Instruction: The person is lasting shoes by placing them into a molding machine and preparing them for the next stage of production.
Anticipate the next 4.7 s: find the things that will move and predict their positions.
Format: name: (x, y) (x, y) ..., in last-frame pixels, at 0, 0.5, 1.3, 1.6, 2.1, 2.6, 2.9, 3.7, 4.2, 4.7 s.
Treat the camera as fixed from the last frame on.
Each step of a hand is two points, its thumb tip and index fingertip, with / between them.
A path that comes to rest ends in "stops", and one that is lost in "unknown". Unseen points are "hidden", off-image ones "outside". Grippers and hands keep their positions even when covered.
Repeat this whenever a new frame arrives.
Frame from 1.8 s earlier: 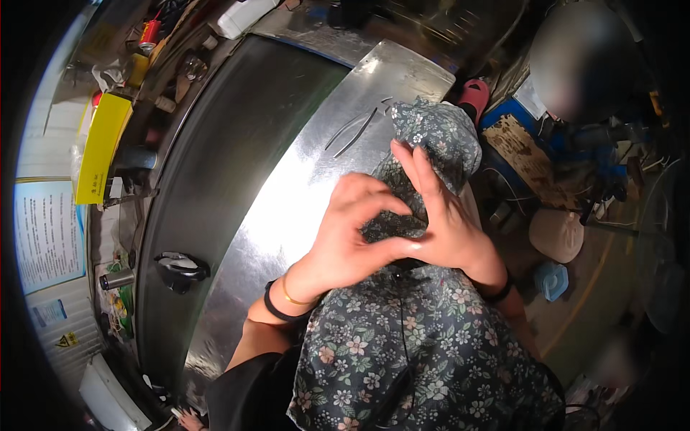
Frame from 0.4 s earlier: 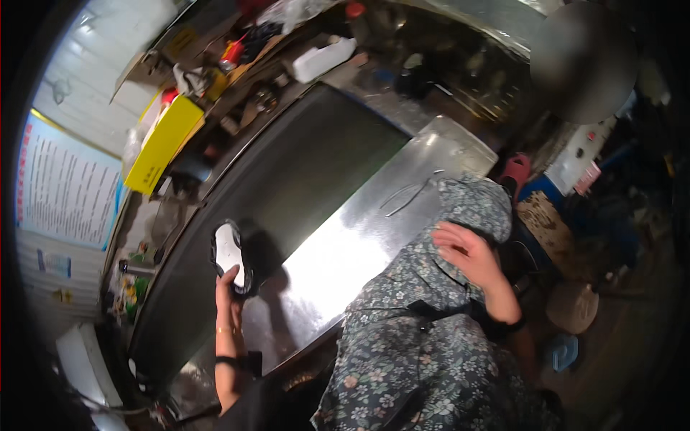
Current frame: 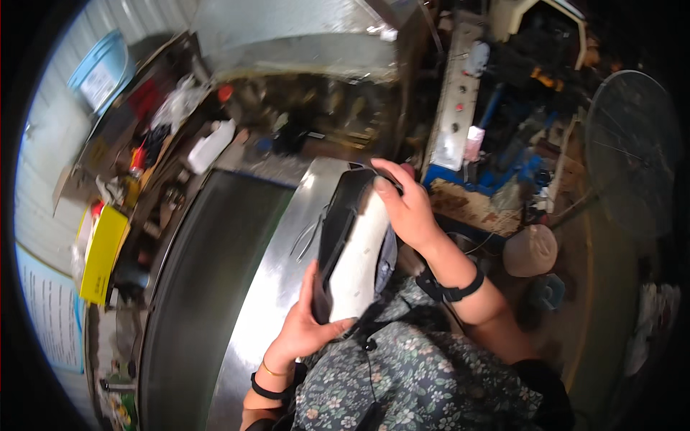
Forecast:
black shoe on a last with white insole: (354, 250) (386, 281) (381, 266) (382, 257) (368, 256) (370, 260) (371, 268) (375, 256) (407, 238) (397, 272)
left hand: (347, 319)/(313, 259) (345, 211)/(359, 218) (378, 248)/(361, 224) (379, 237)/(361, 215) (338, 232)/(338, 226) (349, 274)/(333, 256) (339, 214)/(363, 210) (380, 226)/(377, 205) (424, 271)/(409, 212) (327, 236)/(316, 221)
right hand: (372, 191)/(372, 167) (374, 260)/(362, 234) (394, 264)/(390, 249) (395, 246)/(394, 229) (376, 270)/(387, 238) (373, 268)/(389, 236) (382, 282)/(396, 242) (387, 210)/(372, 204) (435, 224)/(410, 194) (462, 250)/(440, 255)

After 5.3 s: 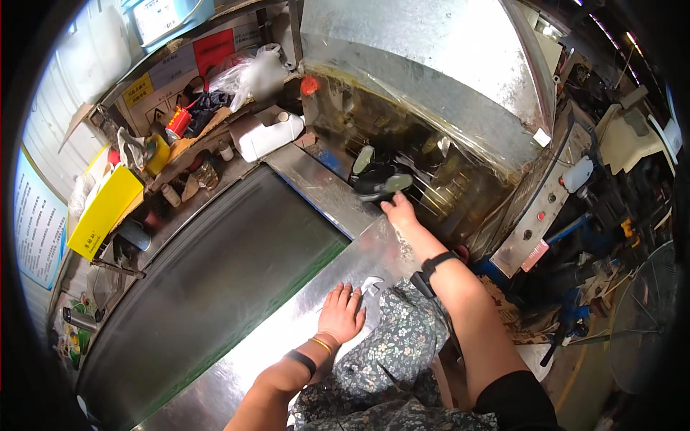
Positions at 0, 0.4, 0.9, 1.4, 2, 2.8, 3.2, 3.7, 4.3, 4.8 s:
black shoe on a last with white insole: (383, 185) (407, 220) (406, 190) (402, 172) (403, 186) stops
left hand: (362, 310)/(357, 289) (360, 309)/(356, 287) (378, 210)/(370, 174) (395, 188)/(378, 180) (411, 385)/(416, 362) outside/(426, 417) (420, 412)/(426, 395) (413, 389)/(414, 373) (417, 393)/(417, 377) (418, 394)/(419, 378)
right hand: (381, 202)/(395, 191) (503, 420)/(482, 427) (509, 402)/(499, 406) (393, 362)/(396, 355) (382, 370)/(381, 361) (393, 428)/(389, 419) (400, 415)/(396, 405) (374, 388)/(369, 379) (371, 397)/(364, 388) (374, 399)/(366, 390)

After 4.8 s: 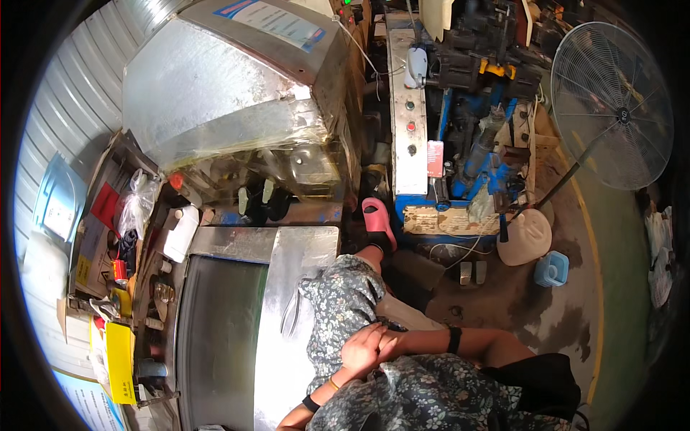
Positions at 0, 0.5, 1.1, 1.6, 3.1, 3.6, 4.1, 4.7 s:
black shoe on a last with white insole: (212, 428) (212, 428) (212, 428) (212, 428) (214, 402) (363, 342) (367, 335) (360, 340)
left hand: (394, 341)/(384, 328) (394, 342)/(384, 328) (393, 342)/(383, 329) (395, 342)/(385, 328) (221, 400)/(226, 396) (322, 326)/(318, 302) (348, 324)/(324, 296) (351, 321)/(325, 296)
right hand: (368, 366)/(361, 362) (370, 368)/(363, 364) (373, 369)/(365, 365) (377, 367)/(368, 364) (363, 355)/(351, 350) (357, 310)/(345, 285) (365, 331)/(352, 297) (379, 304)/(373, 316)

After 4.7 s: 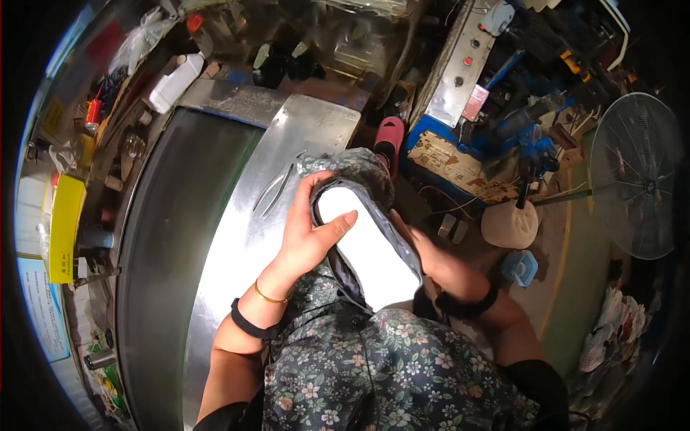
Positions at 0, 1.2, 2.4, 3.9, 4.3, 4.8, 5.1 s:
black shoe on a last with white insole: (367, 246) (321, 273) (346, 280) (398, 286) (383, 141) (343, 62) (336, 69)
left hand: (354, 220)/(331, 178) (321, 224)/(296, 189) (333, 213)/(339, 177) (408, 250)/(422, 225) (329, 136)/(312, 121) (328, 133)/(310, 119) (324, 133)/(307, 119)
right hand: (387, 212)/(370, 225) (348, 254)/(364, 208) (346, 199)/(327, 182) (484, 257)/(466, 238) (462, 157)/(425, 146) (337, 88)/(345, 80) (430, 132)/(435, 124)

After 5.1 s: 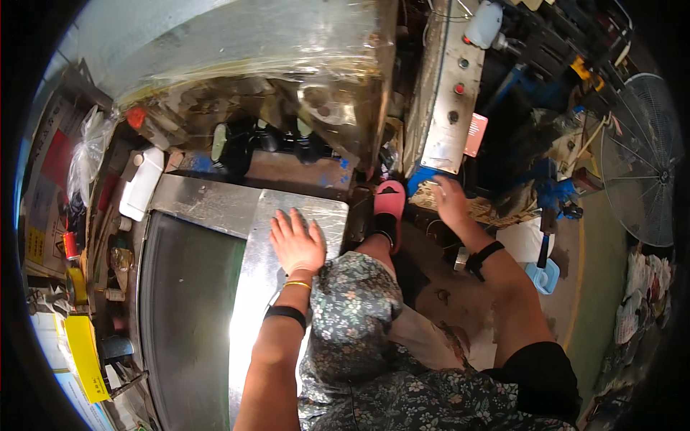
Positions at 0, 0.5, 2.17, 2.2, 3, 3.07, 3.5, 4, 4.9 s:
right hand: (432, 188)/(435, 177) (476, 179)/(476, 169) (469, 177)/(469, 167) (464, 187)/(464, 179) (370, 259)/(357, 249) (373, 259)/(358, 252) (419, 199)/(412, 191) (367, 249)/(354, 239) (367, 253)/(353, 248)

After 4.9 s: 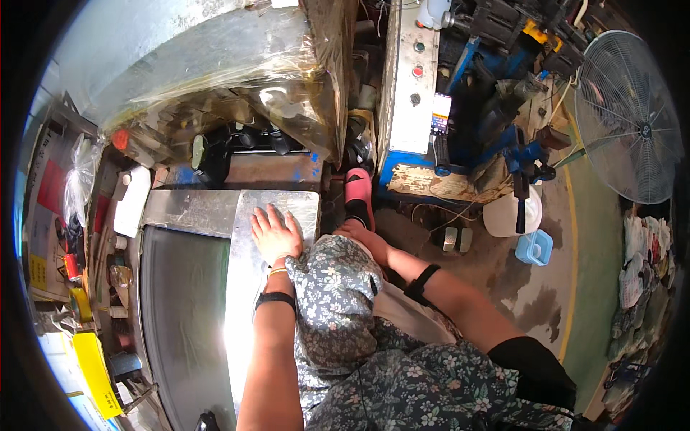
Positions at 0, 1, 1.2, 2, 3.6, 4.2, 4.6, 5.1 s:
black shoe on a last with white insole: (207, 421) (207, 421) (207, 421) (207, 421) (207, 421) (190, 420) outside outside
left hand: (288, 216)/(268, 206) (288, 215)/(267, 205) (288, 215)/(267, 204) (287, 215)/(266, 205) (185, 402)/(190, 418) (191, 382)/(196, 379) outside/(258, 403) (349, 387)/(295, 328)
right hand: (348, 240)/(335, 236) (354, 237)/(344, 227) (366, 221)/(352, 223) (356, 235)/(341, 237) (328, 356)/(323, 354) (324, 360)/(321, 353) (282, 360)/(259, 307) (336, 384)/(310, 353)

